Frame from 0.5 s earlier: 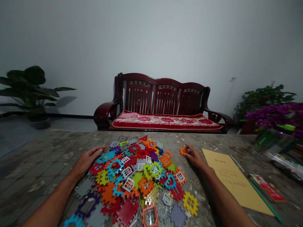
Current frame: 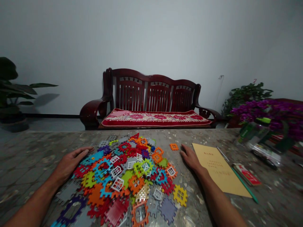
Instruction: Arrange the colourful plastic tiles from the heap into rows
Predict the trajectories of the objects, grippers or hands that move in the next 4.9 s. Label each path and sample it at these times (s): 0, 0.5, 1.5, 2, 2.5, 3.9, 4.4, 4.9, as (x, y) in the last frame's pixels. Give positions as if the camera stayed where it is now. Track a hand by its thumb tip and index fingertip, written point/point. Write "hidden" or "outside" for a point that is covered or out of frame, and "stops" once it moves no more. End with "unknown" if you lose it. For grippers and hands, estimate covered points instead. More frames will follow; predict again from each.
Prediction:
orange square tile: (157, 157) (157, 157) (157, 157) (157, 157) (157, 157) (171, 155) (176, 146) (174, 146)
yellow booklet: (218, 167) (230, 168) stops
green pencil: (244, 183) (258, 183) (256, 182) stops
small red and white box: (247, 174) (259, 176) stops
left hand: (92, 150)/(93, 150) (92, 150)/(93, 150) (86, 148)/(93, 146) (87, 147)/(93, 147) (90, 148)/(93, 148) (93, 150)/(93, 148) stops
right hand: (182, 152)/(180, 145) (197, 155)/(194, 150) (163, 160)/(158, 156) (172, 152)/(170, 146) (160, 160)/(157, 151) (171, 160)/(169, 150) (175, 146)/(179, 142) (174, 147)/(176, 144)

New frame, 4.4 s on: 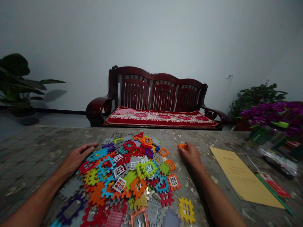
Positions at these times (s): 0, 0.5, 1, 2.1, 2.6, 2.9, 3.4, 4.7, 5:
orange square tile: (170, 165) (170, 165) (170, 164) (177, 159) (181, 147) (182, 146) (181, 147) stops
orange square tile: (138, 187) (138, 187) (138, 187) (138, 187) (138, 187) (138, 187) (138, 187) (138, 187) (142, 198)
right hand: (181, 147)/(184, 143) (179, 148)/(182, 144) (172, 168)/(166, 159) (178, 165)/(176, 155) (182, 150)/(183, 144) (182, 147)/(183, 142) (179, 149)/(183, 141) (155, 179)/(151, 169) (144, 207)/(138, 190)

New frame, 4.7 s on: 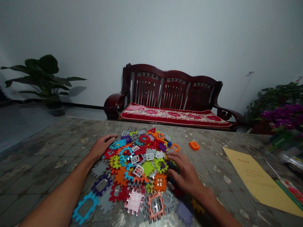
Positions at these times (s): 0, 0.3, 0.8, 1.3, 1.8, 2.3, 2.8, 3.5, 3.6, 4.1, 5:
orange square tile: (160, 182) (160, 183) (177, 164) (192, 156) (194, 144) stops
orange arched frame tile: (175, 148) (175, 148) (175, 148) (175, 148) (175, 148) (175, 148) (175, 148) (175, 148) (175, 148) (174, 147) (199, 157)
right hand: (169, 170)/(165, 161) (160, 192)/(154, 178) (178, 162)/(173, 157) (192, 158)/(191, 152) (194, 148)/(197, 142) (192, 144)/(197, 139) (178, 152)/(176, 145) (183, 155)/(175, 150) (182, 158)/(175, 155) (173, 148)/(175, 144) (199, 159)/(203, 151)

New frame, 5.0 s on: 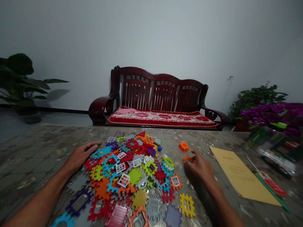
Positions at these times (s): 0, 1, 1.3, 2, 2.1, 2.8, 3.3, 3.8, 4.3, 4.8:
orange rectangular frame tile: (176, 182) (176, 182) (176, 182) (176, 173) (176, 167) (174, 169) (174, 169) (175, 168) (176, 167) (172, 173)
white window insert: (176, 181) (176, 181) (176, 181) (176, 173) (176, 167) hidden hidden (175, 183) stops
right hand: (187, 160)/(191, 152) (184, 164)/(182, 161) (179, 191)/(176, 174) (176, 172)/(179, 172) (177, 168)/(179, 170) (176, 174)/(176, 176) (175, 170)/(175, 175) (174, 166)/(177, 176) (173, 172)/(177, 179) (175, 156)/(176, 160)

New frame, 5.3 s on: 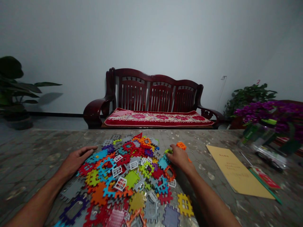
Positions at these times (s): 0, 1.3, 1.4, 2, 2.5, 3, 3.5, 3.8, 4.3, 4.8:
orange square tile: (181, 146) (175, 144) stops
orange arched frame tile: (189, 160) (189, 160) (189, 160) (189, 160) (184, 160) (179, 159) (180, 159) (180, 159) (181, 163) (181, 163)
lime green frame tile: (169, 151) (193, 155) (193, 155) (193, 155) (193, 155) (193, 155) (193, 155) (193, 155) (192, 155) (191, 154)
left hand: (95, 149)/(97, 149) (95, 149)/(97, 149) (96, 149)/(97, 149) (89, 143)/(97, 145) (93, 143)/(96, 146) (92, 147)/(95, 147) stops
right hand: (168, 154)/(170, 148) (176, 146)/(178, 143) (174, 145)/(176, 142) (163, 156)/(161, 151) (177, 159)/(171, 153) (181, 159)/(175, 155) (178, 163)/(179, 153) (178, 163)/(178, 153) (191, 158)/(191, 152) (181, 159)/(178, 153)

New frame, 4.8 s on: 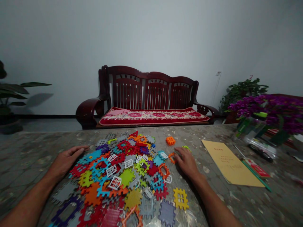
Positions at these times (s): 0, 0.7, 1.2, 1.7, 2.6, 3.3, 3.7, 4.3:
light blue frame tile: (163, 155) (161, 154) (164, 153) (163, 154) (178, 142) (165, 150) (155, 138) hidden
left hand: (85, 148)/(88, 148) (85, 148)/(88, 148) (85, 148)/(88, 148) (85, 148)/(88, 148) (85, 148)/(88, 148) (86, 148)/(88, 148) (88, 140)/(97, 139) (104, 140)/(113, 140)
right hand: (177, 155)/(173, 150) (165, 158)/(160, 153) (168, 151)/(164, 147) (164, 159)/(162, 148) (176, 146)/(176, 140) (164, 153)/(164, 144) (154, 141)/(156, 132) (143, 143)/(141, 138)

